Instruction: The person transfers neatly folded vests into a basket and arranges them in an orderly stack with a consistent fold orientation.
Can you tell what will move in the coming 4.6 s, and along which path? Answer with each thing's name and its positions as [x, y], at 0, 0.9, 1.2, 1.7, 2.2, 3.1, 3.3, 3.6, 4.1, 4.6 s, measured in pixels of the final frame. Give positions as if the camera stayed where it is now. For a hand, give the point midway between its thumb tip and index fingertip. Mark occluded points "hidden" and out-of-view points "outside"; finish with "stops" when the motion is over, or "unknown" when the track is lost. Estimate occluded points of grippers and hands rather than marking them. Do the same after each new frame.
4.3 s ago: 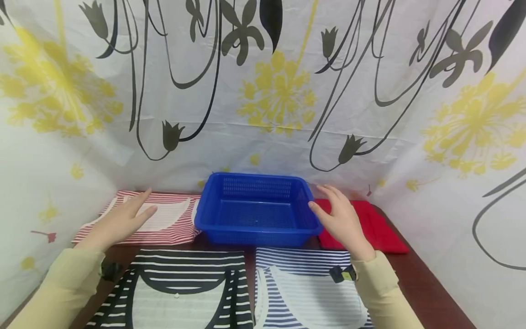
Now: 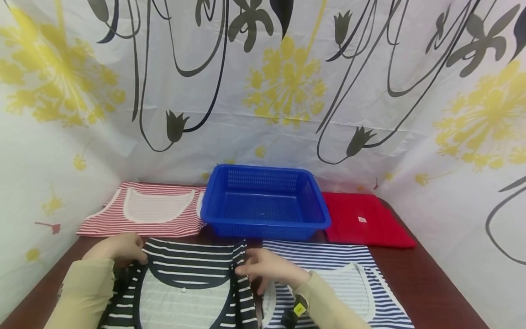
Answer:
black and white striped vest: [184, 288] [185, 288] [185, 287] [184, 288] [181, 288] [185, 283] [187, 279] [191, 273] [204, 261] [221, 248]
left hand: [144, 260] [155, 254] [153, 254] [150, 257] [148, 255] [150, 244] [151, 243] [150, 238] [158, 230] [174, 226]
right hand: [245, 261] [240, 281] [239, 279] [238, 280] [237, 277] [238, 270] [241, 266] [245, 260] [261, 247] [278, 238]

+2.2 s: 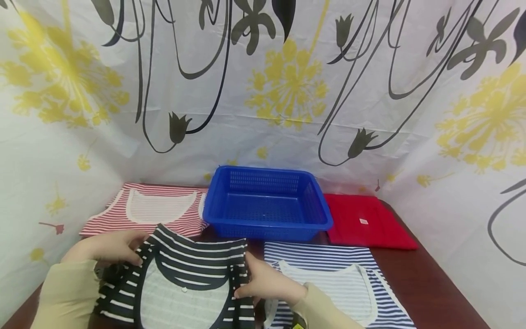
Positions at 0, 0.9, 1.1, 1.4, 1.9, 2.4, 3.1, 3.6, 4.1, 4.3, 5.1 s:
black and white striped vest: [184, 288] [188, 283] [190, 279] [194, 273] [207, 261] [224, 248] [238, 230] [244, 225] [255, 219] [260, 215] [269, 203]
left hand: [151, 256] [153, 245] [154, 243] [153, 238] [161, 230] [177, 226] [184, 212] [188, 209] [205, 203] [211, 199] [223, 184]
right hand: [239, 277] [240, 271] [243, 266] [247, 261] [264, 247] [281, 238] [299, 220] [306, 218] [315, 214] [320, 210] [327, 201]

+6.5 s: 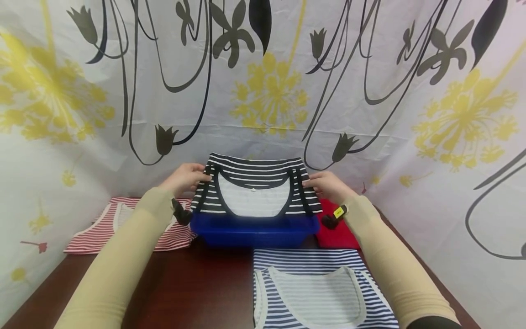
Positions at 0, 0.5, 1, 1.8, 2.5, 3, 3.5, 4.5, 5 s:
black and white striped vest: [254, 187] [255, 190] [253, 195] [255, 204] [255, 209] [254, 212] stops
left hand: [214, 175] [215, 179] [217, 181] [222, 186] [224, 191] [228, 193] [229, 195] [229, 200] [229, 202]
right hand: [308, 183] [305, 188] [303, 190] [304, 196] [299, 199] [296, 201] [293, 205] stops

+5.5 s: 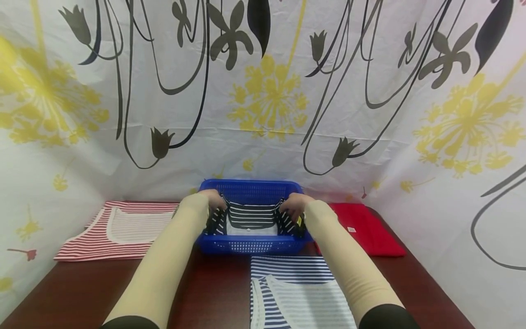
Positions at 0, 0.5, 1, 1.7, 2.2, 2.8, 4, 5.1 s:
black and white striped vest: [251, 221] [250, 223] [251, 227] [254, 236] stops
left hand: [228, 206] [228, 205] [228, 205] [227, 186] [232, 186] [258, 249] [260, 284] [264, 263]
right hand: [287, 208] [287, 207] [287, 206] [298, 197] [333, 225] [359, 256] [367, 279] [363, 272]

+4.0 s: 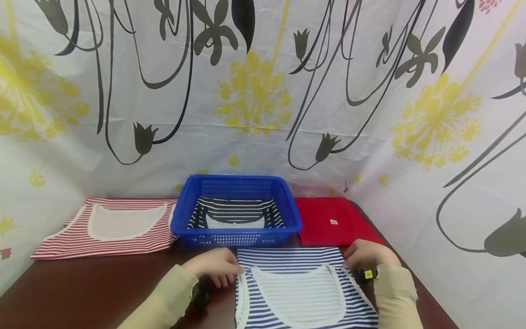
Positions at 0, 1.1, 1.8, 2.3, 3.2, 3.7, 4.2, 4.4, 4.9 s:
blue and white striped vest: [297, 290] [299, 289] [300, 289] [301, 288] [308, 284] [314, 282] [310, 276] [304, 270] [289, 257]
left hand: [246, 275] [250, 256] [254, 265] [257, 274] [265, 277] [271, 279] [267, 271] [260, 267] [242, 250]
right hand: [347, 267] [343, 261] [345, 269] [345, 267] [353, 256] [362, 250] [360, 246] [354, 240] [341, 231]

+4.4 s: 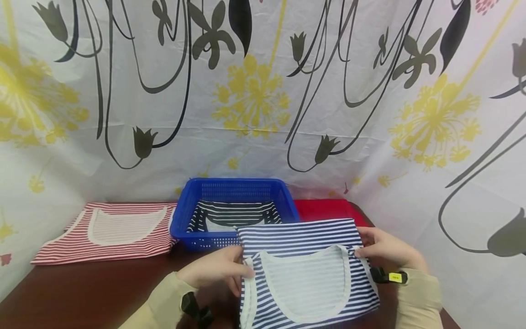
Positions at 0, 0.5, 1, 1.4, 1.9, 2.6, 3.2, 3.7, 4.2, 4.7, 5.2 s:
blue and white striped vest: [304, 272] [289, 259] [274, 247] [260, 232] [248, 217] [239, 186] [238, 180] [240, 182] [241, 187] [241, 191] [241, 195]
left hand: [260, 269] [242, 252] [229, 238] [216, 220] [202, 200] [192, 171] [192, 161] [199, 164] [199, 170] [200, 174] [201, 179]
right hand: [354, 242] [341, 232] [327, 220] [315, 207] [304, 192] [296, 171] [292, 164] [293, 167] [292, 172] [292, 175] [291, 178]

